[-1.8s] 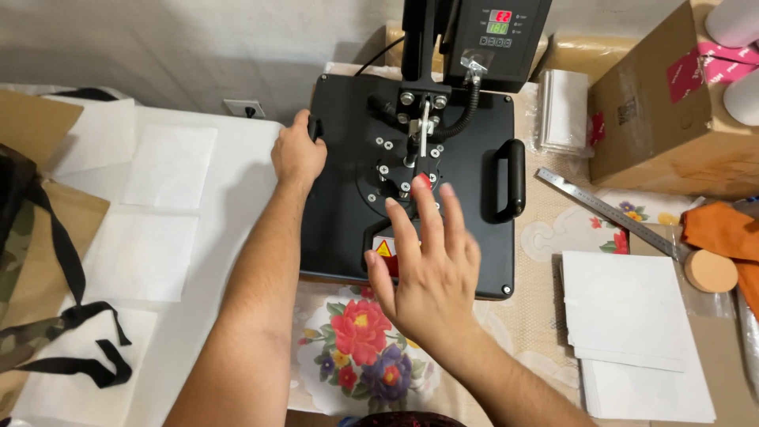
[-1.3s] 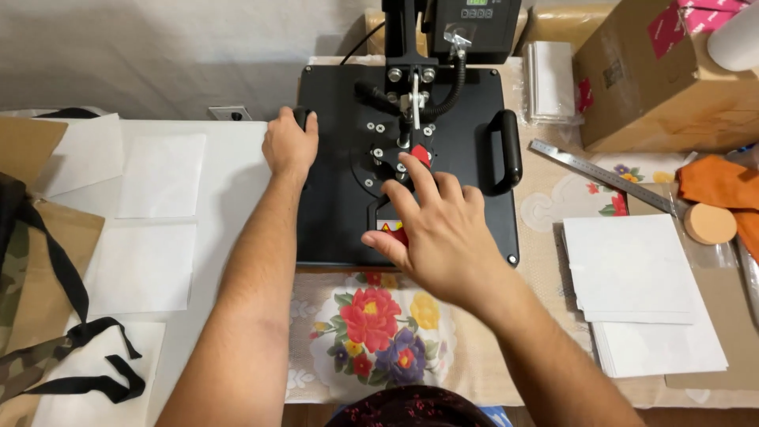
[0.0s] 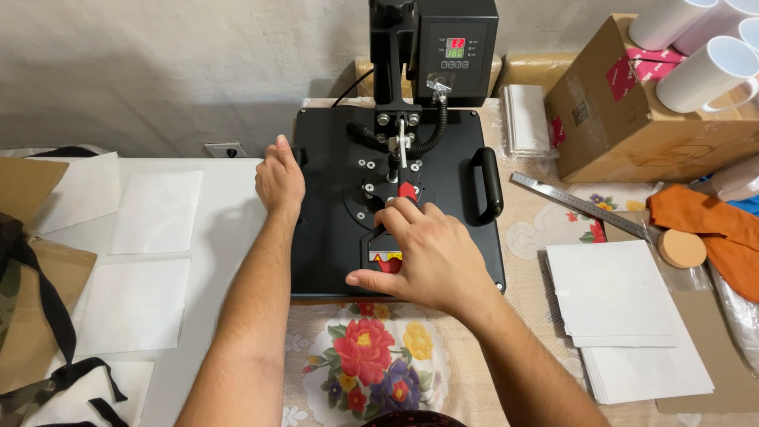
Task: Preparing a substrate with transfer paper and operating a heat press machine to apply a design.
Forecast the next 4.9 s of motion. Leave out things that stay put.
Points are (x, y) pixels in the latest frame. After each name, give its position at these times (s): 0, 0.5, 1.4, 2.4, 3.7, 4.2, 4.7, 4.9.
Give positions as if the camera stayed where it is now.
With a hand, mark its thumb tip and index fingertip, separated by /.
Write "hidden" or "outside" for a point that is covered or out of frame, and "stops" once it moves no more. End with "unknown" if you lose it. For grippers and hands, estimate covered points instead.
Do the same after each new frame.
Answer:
left hand: (279, 138)/(286, 160) (298, 155)/(285, 153) (300, 199)/(280, 182) (303, 171)/(290, 170) stops

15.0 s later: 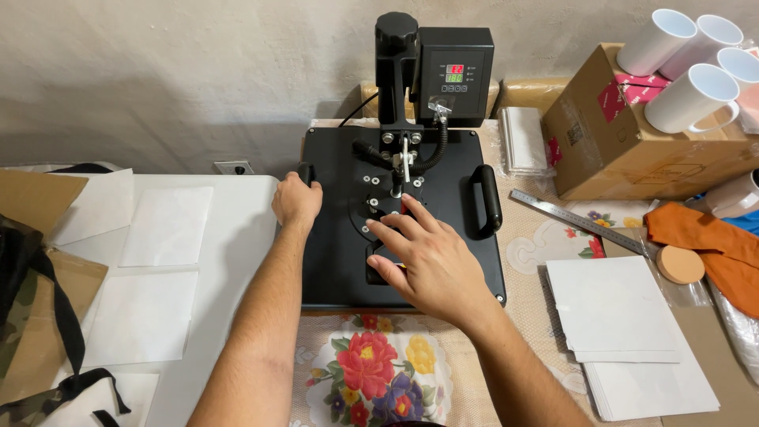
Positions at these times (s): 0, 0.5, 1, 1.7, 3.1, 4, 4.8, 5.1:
right hand: (372, 260)/(374, 231) (372, 260)/(373, 228) (372, 260)/(374, 230) (372, 260)/(376, 229) (373, 259)/(386, 219) (373, 260)/(375, 230) stops

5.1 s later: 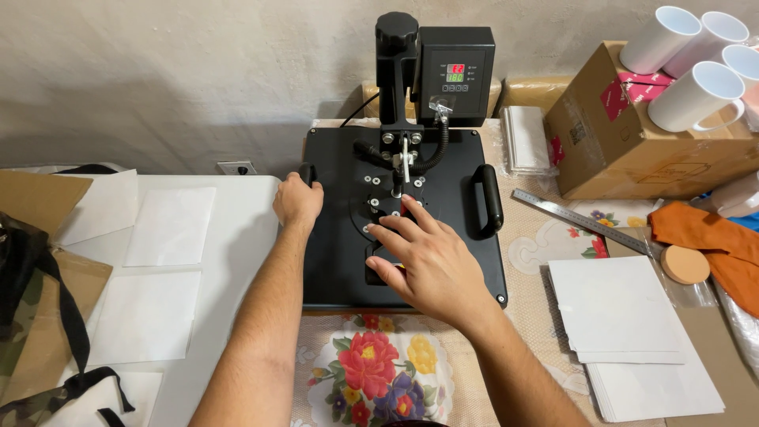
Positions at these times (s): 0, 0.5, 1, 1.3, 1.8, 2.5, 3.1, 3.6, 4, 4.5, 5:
right hand: (372, 262)/(374, 231) (370, 261)/(373, 228) (359, 280)/(376, 223) (360, 283)/(377, 214) (360, 280)/(375, 215) (359, 280)/(374, 227) (359, 281)/(376, 217) (358, 281)/(375, 216) (358, 280)/(376, 215) (358, 281)/(377, 207) (357, 279)/(379, 224)

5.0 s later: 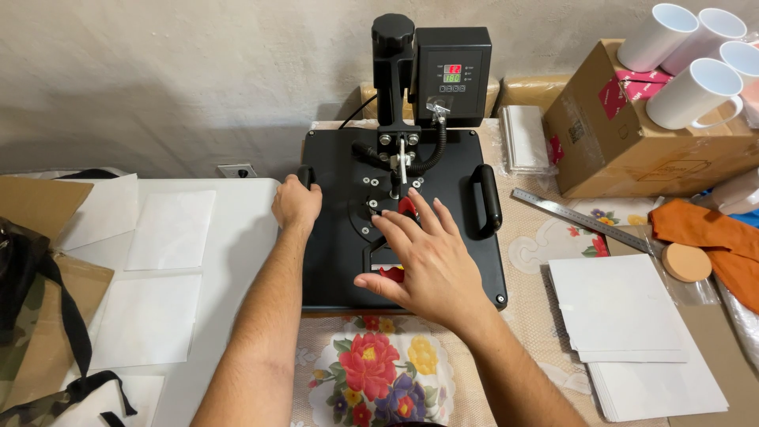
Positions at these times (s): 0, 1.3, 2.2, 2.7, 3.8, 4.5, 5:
right hand: (356, 281)/(377, 225) (357, 282)/(373, 229) (357, 281)/(372, 231) (357, 281)/(372, 229) (358, 293)/(387, 241) (358, 285)/(402, 293) (366, 265)/(392, 270)

